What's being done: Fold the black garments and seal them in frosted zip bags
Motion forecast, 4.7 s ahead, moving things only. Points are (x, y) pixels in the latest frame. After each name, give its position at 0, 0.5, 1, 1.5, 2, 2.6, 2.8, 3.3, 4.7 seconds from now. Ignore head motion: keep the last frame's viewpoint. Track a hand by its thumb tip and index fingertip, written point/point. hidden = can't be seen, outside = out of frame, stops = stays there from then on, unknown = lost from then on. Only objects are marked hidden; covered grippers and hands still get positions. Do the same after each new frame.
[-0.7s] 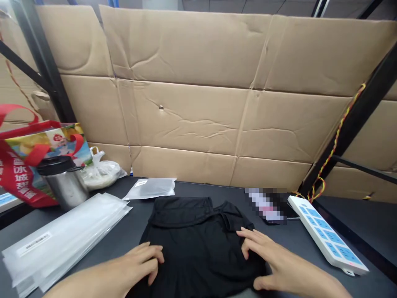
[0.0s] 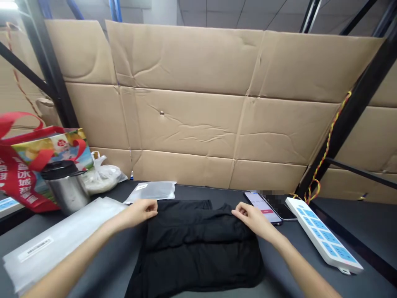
black garment: (195, 223) (206, 225) (208, 225) (189, 223) (188, 228) (208, 231) (208, 229) (197, 240) (225, 215)
frosted zip bag: (65, 240) (65, 240) (65, 240) (65, 240) (65, 240) (65, 240) (65, 240) (65, 240) (177, 205)
left hand: (159, 211)/(152, 217) (216, 238)/(225, 221) (222, 243)/(227, 222) (209, 247)/(214, 226) (158, 224)/(162, 214) (185, 221)/(184, 225) (186, 220)/(183, 227) (184, 220)/(182, 226) (187, 210)/(188, 215)
right hand: (234, 211)/(239, 218) (246, 226)/(255, 234) (253, 225)/(253, 222) (200, 220)/(195, 218) (214, 219)/(221, 225) (233, 221)/(240, 220) (233, 211)/(236, 205) (192, 266)/(187, 227) (229, 208)/(223, 205)

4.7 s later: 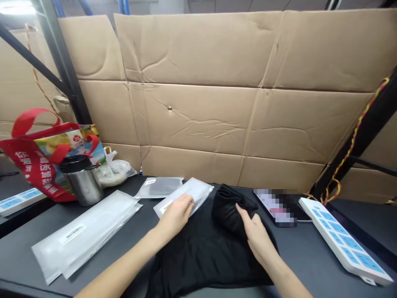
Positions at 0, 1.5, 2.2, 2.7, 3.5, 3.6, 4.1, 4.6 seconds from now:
black garment: (233, 212) (204, 207) (202, 208) (202, 207) (205, 208) (202, 207) (200, 207) (199, 209)
frosted zip bag: (184, 200) (201, 209) (197, 210) (198, 208) (202, 210) (199, 208) stops
left hand: (194, 205)/(195, 211) (214, 212)/(219, 218) (199, 218)/(208, 205) (190, 222)/(203, 209) (206, 215)/(205, 198) (219, 220)/(221, 210) (226, 214)/(227, 212) (212, 222)/(218, 222)
right hand: (238, 205)/(231, 202) (208, 218)/(200, 213) (222, 217)/(216, 206) (224, 214)/(220, 218) (235, 219)/(224, 209) (236, 217)/(225, 210) (233, 214)/(226, 211) (232, 213)/(225, 215)

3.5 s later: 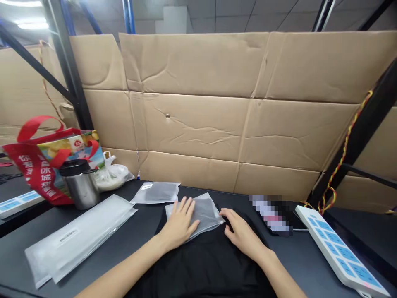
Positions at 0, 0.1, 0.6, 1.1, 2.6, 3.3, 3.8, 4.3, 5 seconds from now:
black garment: (198, 214) (196, 213) (194, 213) (193, 214) (195, 212) (160, 189) (158, 185) stops
black garment: (202, 263) (202, 263) (202, 263) (202, 263) (202, 263) (202, 263) (182, 241) (187, 248) (200, 252)
frosted zip bag: (195, 215) (193, 214) (192, 214) (191, 216) (193, 213) (158, 189) (157, 186) stops
left hand: (201, 222)/(200, 204) (213, 227)/(215, 216) (220, 221)/(221, 219) (206, 228)/(212, 229) (189, 227)/(201, 208) (158, 201)/(163, 185) (166, 205)/(166, 204) (158, 218)/(162, 220) (172, 238)/(184, 230)
right hand: (229, 225)/(218, 215) (230, 224)/(219, 216) (228, 221)/(221, 217) (226, 220)/(219, 221) (227, 225)/(220, 220) (218, 228)/(212, 219) (219, 207)/(217, 202) (224, 218)/(217, 216) (239, 215)/(237, 218)

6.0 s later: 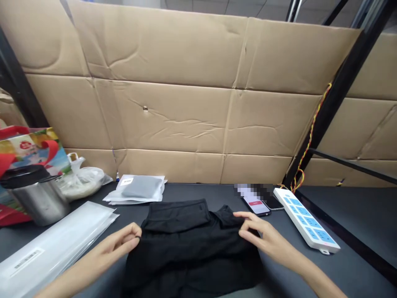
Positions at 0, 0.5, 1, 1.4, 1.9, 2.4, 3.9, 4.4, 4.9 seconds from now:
black garment: (192, 236) (193, 228) (200, 228) (177, 228) (182, 233) (193, 231) (173, 234) (220, 212) (181, 236)
frosted zip bag: (47, 248) (47, 248) (47, 248) (47, 248) (47, 248) (47, 248) (46, 255) (168, 216) (168, 221)
right hand: (240, 230)/(245, 240) (239, 215)/(246, 220) (233, 208)/(243, 217) (189, 217)/(192, 226) (206, 218)/(216, 224) (228, 211)/(232, 211) (182, 249)/(174, 224) (232, 198)/(225, 198) (208, 250)/(182, 229)

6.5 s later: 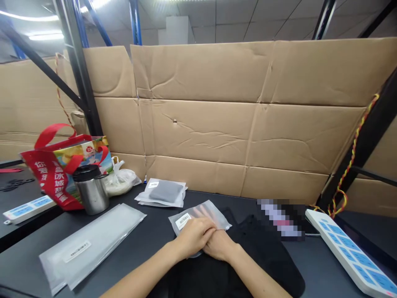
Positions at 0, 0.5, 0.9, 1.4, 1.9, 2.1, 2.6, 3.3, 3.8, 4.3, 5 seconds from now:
black garment: (202, 223) (205, 223) (215, 237) (210, 236) (208, 236) (209, 235) (199, 238) (204, 232) (206, 213) (168, 183) (167, 184)
frosted zip bag: (198, 223) (202, 222) (214, 243) (206, 238) (205, 237) (206, 236) (197, 239) (203, 232) (201, 214) (166, 183) (165, 185)
left hand: (213, 229)/(218, 234) (214, 234)/(219, 238) (206, 229)/(212, 216) (208, 234)/(212, 222) (210, 252)/(216, 228) (208, 257)/(215, 233) (229, 253)/(230, 256) (174, 254)/(182, 252) (186, 220)/(205, 205) (165, 198)/(167, 184) (171, 204)/(170, 186)
right hand: (200, 239)/(193, 231) (196, 252)/(189, 245) (216, 265)/(204, 263) (210, 283)/(198, 264) (233, 253)/(222, 252) (249, 251)/(232, 240) (235, 249)/(234, 254) (239, 249)/(237, 257) (235, 250)/(232, 246) (231, 253)/(225, 234) (229, 241)/(225, 228)

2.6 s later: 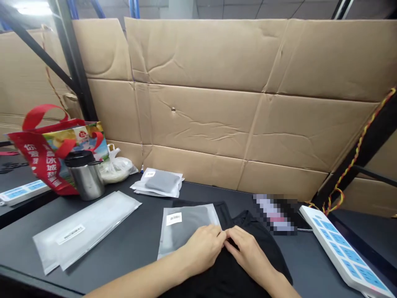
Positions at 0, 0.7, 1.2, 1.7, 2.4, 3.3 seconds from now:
black garment: (191, 228) (196, 222) (199, 204) (164, 173) stops
black garment: (214, 269) (214, 269) (214, 269) (214, 269) (214, 269) (204, 244)
frosted zip bag: (189, 229) (195, 222) (195, 205) (162, 173) stops
left hand: (220, 243)/(221, 246) (165, 242)/(174, 240) (179, 210)/(200, 196) (161, 188)/(163, 174) (166, 193)/(166, 176) (172, 221)/(176, 221)
right hand: (227, 239)/(225, 245) (231, 240)/(228, 247) (226, 241)/(224, 237) (222, 244)/(217, 226) (221, 232)/(218, 219) (237, 226)/(227, 226)

